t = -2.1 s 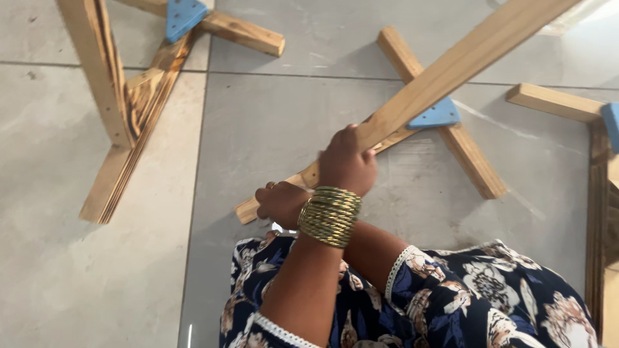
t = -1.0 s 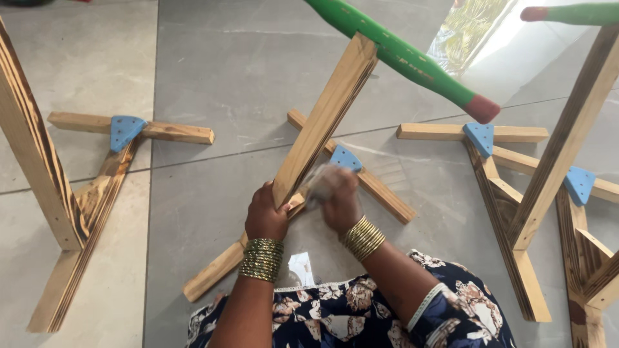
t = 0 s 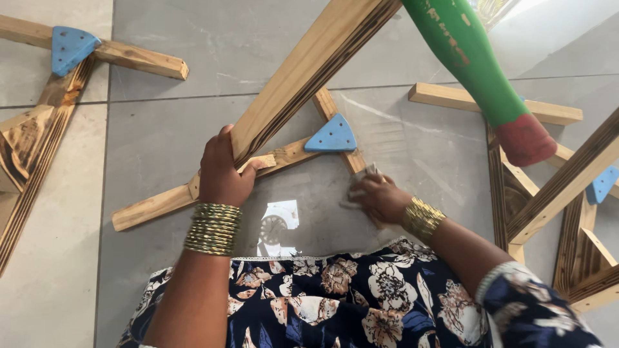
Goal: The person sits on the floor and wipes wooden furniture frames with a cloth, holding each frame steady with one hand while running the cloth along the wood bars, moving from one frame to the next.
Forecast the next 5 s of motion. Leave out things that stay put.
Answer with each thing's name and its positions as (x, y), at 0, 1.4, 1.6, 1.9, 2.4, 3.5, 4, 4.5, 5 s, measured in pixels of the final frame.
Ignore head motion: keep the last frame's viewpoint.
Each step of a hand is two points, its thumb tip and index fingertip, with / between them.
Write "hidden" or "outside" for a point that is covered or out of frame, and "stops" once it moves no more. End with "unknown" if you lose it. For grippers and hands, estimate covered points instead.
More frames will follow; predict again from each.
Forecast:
wooden stand with green handlebar and blue plate: (276, 104) (263, 109) (261, 107) (254, 109) (257, 116) (267, 114) (269, 111) (278, 111) (288, 110)
grey-white wiping cloth: (360, 186) (359, 197) (384, 227) (357, 190) (381, 229) (363, 165) (360, 156) (327, 131) (341, 131)
left hand: (256, 162)/(230, 124) (292, 181)/(275, 149) (308, 195)/(309, 156) (319, 189)/(307, 152) (309, 193)/(298, 158) (313, 196)/(301, 157) stops
right hand: (367, 206)/(351, 200) (370, 202)/(357, 204) (394, 232)/(383, 238) (360, 200)/(348, 200) (396, 237)/(383, 238) (365, 180)/(365, 156) (362, 174)/(360, 159) (322, 162)/(317, 134) (340, 112)/(344, 104)

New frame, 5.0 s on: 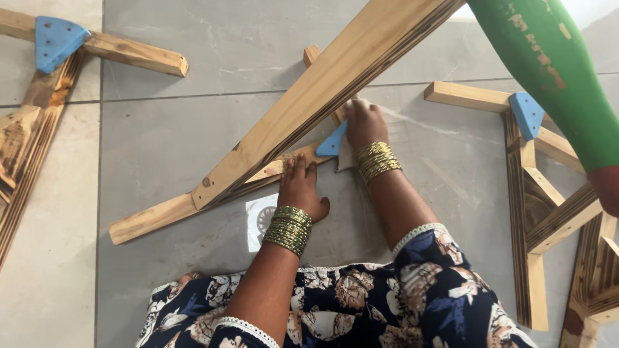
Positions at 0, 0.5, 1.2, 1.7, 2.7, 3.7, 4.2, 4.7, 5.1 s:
wooden stand with green handlebar and blue plate: (295, 108) (301, 106) (299, 103) (297, 101) (290, 110) (297, 107) (295, 109) (305, 111) (308, 110)
grey-white wiping cloth: (350, 130) (359, 117) (352, 114) (292, 150) hidden (292, 153) (342, 128) (340, 130) (350, 140)
left hand: (325, 200)/(311, 160) (327, 198)/(312, 159) (320, 191)/(311, 160) (281, 177)/(275, 158) (244, 173)/(232, 172) (253, 171)/(222, 144) (323, 192)/(295, 155) (305, 210)/(283, 166) (308, 204)/(284, 161)
right hand: (349, 110)/(353, 102) (362, 141)/(355, 118) (344, 138)/(345, 109) (280, 185)/(268, 168) (275, 179)/(262, 162) (309, 171)/(298, 148) (360, 148)/(348, 126) (318, 161)/(306, 160) (313, 156)/(318, 153)

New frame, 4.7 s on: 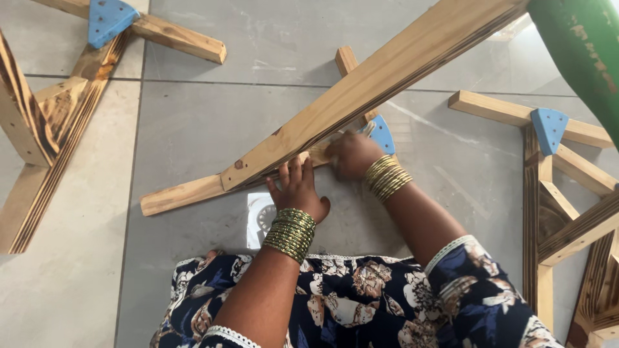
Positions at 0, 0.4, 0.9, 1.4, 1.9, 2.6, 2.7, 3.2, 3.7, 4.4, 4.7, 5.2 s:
wooden stand with green handlebar and blue plate: (334, 108) (336, 108) (337, 109) (331, 107) (331, 110) (328, 109) (326, 108) (323, 103) (318, 99) (307, 100) (317, 107) (336, 129)
grey-white wiping cloth: (364, 130) (372, 141) (337, 150) (344, 155) (371, 129) (371, 138) (380, 149) (384, 174) (384, 170) (365, 190) (367, 195) (352, 170)
left hand: (324, 203)/(306, 159) (326, 198)/(307, 154) (311, 175)/(300, 147) (315, 179)/(306, 149) (318, 180)/(307, 154) (317, 185)/(307, 160) (318, 184)/(307, 159) (317, 183)/(309, 159) (314, 182)/(306, 157) (310, 186)/(303, 161) (314, 190)/(302, 162) (325, 203)/(314, 171)
right hand: (339, 158)/(328, 156) (334, 154)/(338, 151) (304, 163)/(303, 146) (358, 178)/(340, 162) (379, 150)/(378, 127) (383, 138)/(378, 119) (384, 161)/(383, 137) (388, 161)/(391, 155) (393, 171)/(398, 152) (381, 167)/(391, 146) (379, 183)/(394, 172) (357, 184)/(362, 158)

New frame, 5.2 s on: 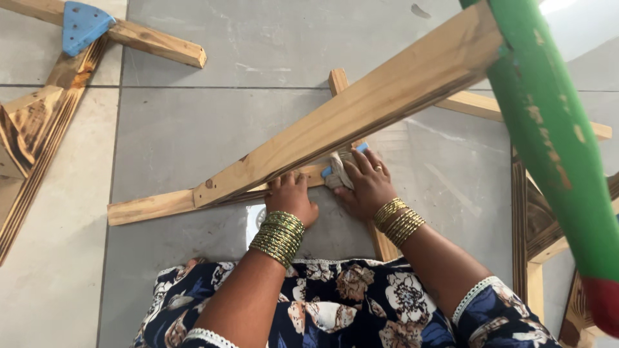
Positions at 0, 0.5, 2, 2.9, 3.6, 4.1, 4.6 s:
wooden stand with green handlebar and blue plate: (321, 130) (332, 135) (333, 136) (346, 153) (345, 154) (352, 173) (348, 151)
grey-white wiping cloth: (339, 171) (351, 188) (344, 187) (339, 118) (346, 135) (335, 73) (362, 116)
left hand: (313, 206)/(301, 173) (318, 207)/(304, 175) (342, 194)/(333, 170) (330, 221)/(326, 177) (331, 223)/(327, 179) (333, 225)/(328, 193) (334, 220)/(327, 174)
right hand: (345, 185)/(349, 158) (351, 140)/(353, 130) (355, 161)/(350, 159) (341, 126)/(334, 116) (363, 151)/(361, 135) (337, 75)/(332, 66) (357, 133)/(355, 116)

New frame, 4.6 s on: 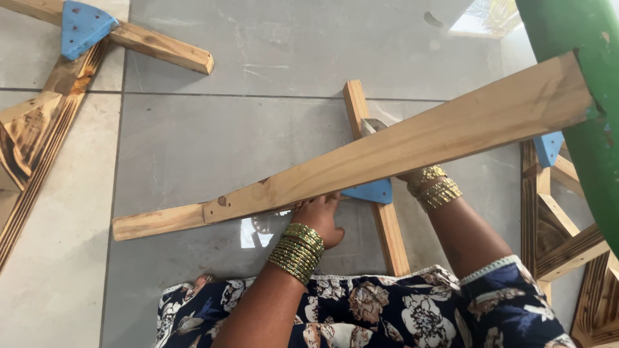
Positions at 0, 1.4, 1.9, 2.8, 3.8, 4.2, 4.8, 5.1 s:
wooden stand with green handlebar and blue plate: (358, 161) (363, 151) (355, 148) (333, 136) (327, 129) stops
grey-white wiping cloth: (372, 126) hidden hidden (399, 192) (362, 201) (397, 204) (415, 207) (374, 206)
left hand: (342, 232)/(335, 184) (344, 225)/(340, 181) (342, 225)/(338, 181) (338, 218)/(337, 176) stops
right hand: (367, 143)/(365, 125) (388, 132)/(392, 114) (394, 136)/(392, 122) (395, 224)/(398, 214) (372, 212)/(364, 203) (399, 217)/(393, 205) (402, 222)/(406, 211) (381, 217)/(376, 206)

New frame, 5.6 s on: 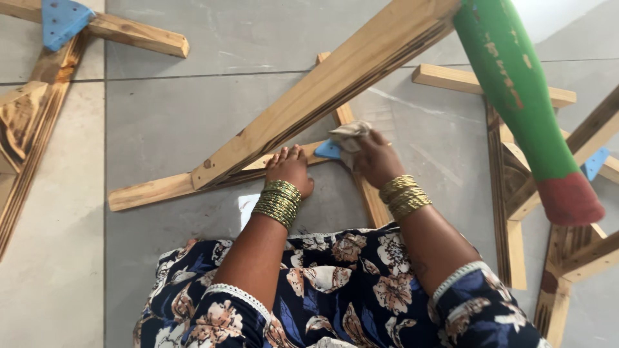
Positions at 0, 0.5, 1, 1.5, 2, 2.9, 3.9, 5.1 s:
wooden stand with green handlebar and blue plate: (298, 106) (312, 108) (330, 104) (322, 101) (323, 102) (328, 104) (330, 116) (342, 125)
grey-white wiping cloth: (349, 139) (289, 140) (235, 141) (274, 171) (275, 177) (241, 136) (252, 155) (335, 89)
left hand: (311, 180)/(304, 147) (304, 190)/(287, 159) (274, 159)/(250, 129) (266, 161)/(249, 123) (265, 161)/(252, 122) (315, 156)/(269, 111) (322, 163)/(287, 114) (325, 174)/(295, 127)
right hand: (357, 156)/(357, 137) (312, 143)/(309, 137) (255, 153)/(253, 140) (274, 191)/(269, 183) (254, 206)/(250, 201) (266, 152)/(263, 140) (292, 137)/(293, 120) (333, 110)/(336, 95)

